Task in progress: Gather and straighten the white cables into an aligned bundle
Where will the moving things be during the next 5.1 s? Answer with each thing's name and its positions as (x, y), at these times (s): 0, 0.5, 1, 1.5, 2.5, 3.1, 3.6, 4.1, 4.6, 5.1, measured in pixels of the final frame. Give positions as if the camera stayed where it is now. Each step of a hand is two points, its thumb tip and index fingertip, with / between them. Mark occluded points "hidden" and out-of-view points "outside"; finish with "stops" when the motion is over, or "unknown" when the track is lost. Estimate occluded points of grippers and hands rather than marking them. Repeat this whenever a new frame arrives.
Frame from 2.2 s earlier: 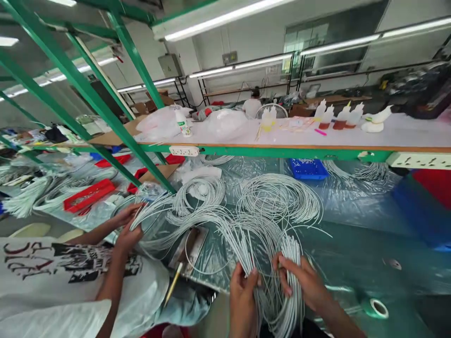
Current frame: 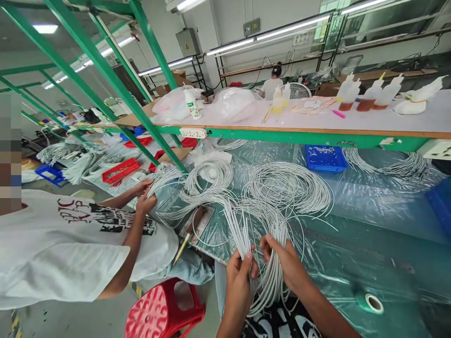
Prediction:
white cable bundle: (264, 249) (265, 244) (267, 242) (267, 243) (266, 240) (270, 236) (349, 159) (310, 203) (270, 249) (280, 252)
left hand: (251, 252)/(254, 249) (256, 249)/(258, 245) (267, 253)/(267, 254) (266, 251)/(266, 248) (265, 247)/(267, 248) (262, 244)/(262, 247) unknown

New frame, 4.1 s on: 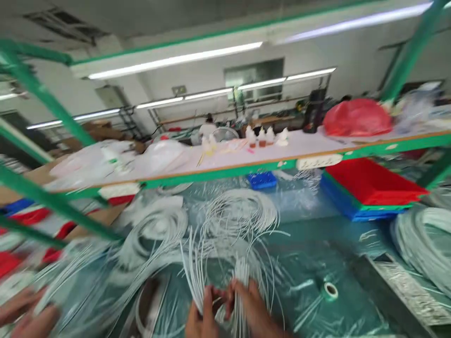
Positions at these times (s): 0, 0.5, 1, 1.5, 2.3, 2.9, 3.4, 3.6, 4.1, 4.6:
white cable bundle: (252, 237) (231, 314) (242, 310) (250, 287) (247, 286) (236, 300) (237, 329) (238, 328) (246, 286) (245, 281)
left hand: (206, 286)/(209, 297) (216, 259)/(222, 274) (233, 266)/(240, 285) (260, 324)/(250, 314) (247, 326)/(247, 329) (199, 305)/(193, 330) (238, 285)/(234, 306) (242, 286)/(239, 311) (261, 326)/(248, 329) (251, 320)/(250, 337)
right hand: (231, 282)/(230, 300) outside (221, 337)/outside (249, 262)/(259, 285) (241, 274)/(251, 293) (237, 311)/(245, 321) outside outside (246, 265)/(259, 283) (236, 278)/(245, 291)

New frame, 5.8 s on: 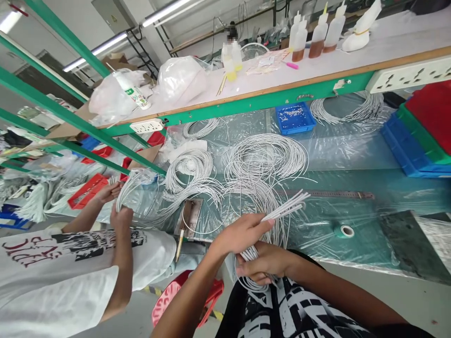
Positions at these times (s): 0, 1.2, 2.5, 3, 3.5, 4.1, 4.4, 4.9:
white cable bundle: (261, 225) (266, 209) (262, 209) (258, 211) (252, 218) (255, 222) (248, 217) (243, 216)
left hand: (274, 219)/(264, 236) (267, 233)/(263, 240) (243, 225)/(248, 219) (238, 209)/(235, 213) (227, 198)/(231, 206) (254, 217)/(252, 233) (221, 204)/(227, 211) (233, 218)/(235, 222)
right hand: (237, 270)/(245, 264) (273, 189)/(265, 209) (249, 193)/(244, 213) (240, 204)/(230, 223) (220, 256)/(231, 249) (215, 276)/(222, 261) (238, 220)/(250, 230) (230, 209)/(236, 208)

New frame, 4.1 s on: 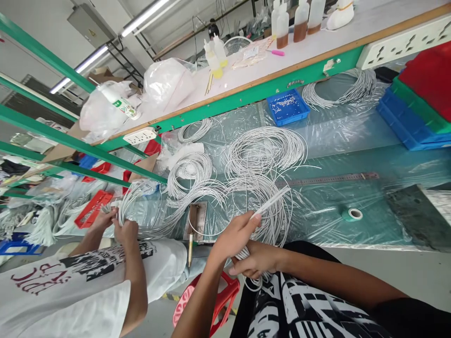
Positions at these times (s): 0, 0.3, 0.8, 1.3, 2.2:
white cable bundle: (261, 218) (253, 214) (248, 213) (240, 219) (222, 210)
left hand: (259, 213)/(260, 229) (224, 204)/(231, 211) (238, 217)/(241, 220) (236, 223)/(240, 220) (221, 223)/(229, 231)
right hand: (227, 277)/(233, 261) (243, 218)/(256, 226) (233, 208)/(240, 206) (228, 217)/(237, 221) (213, 209)/(226, 210)

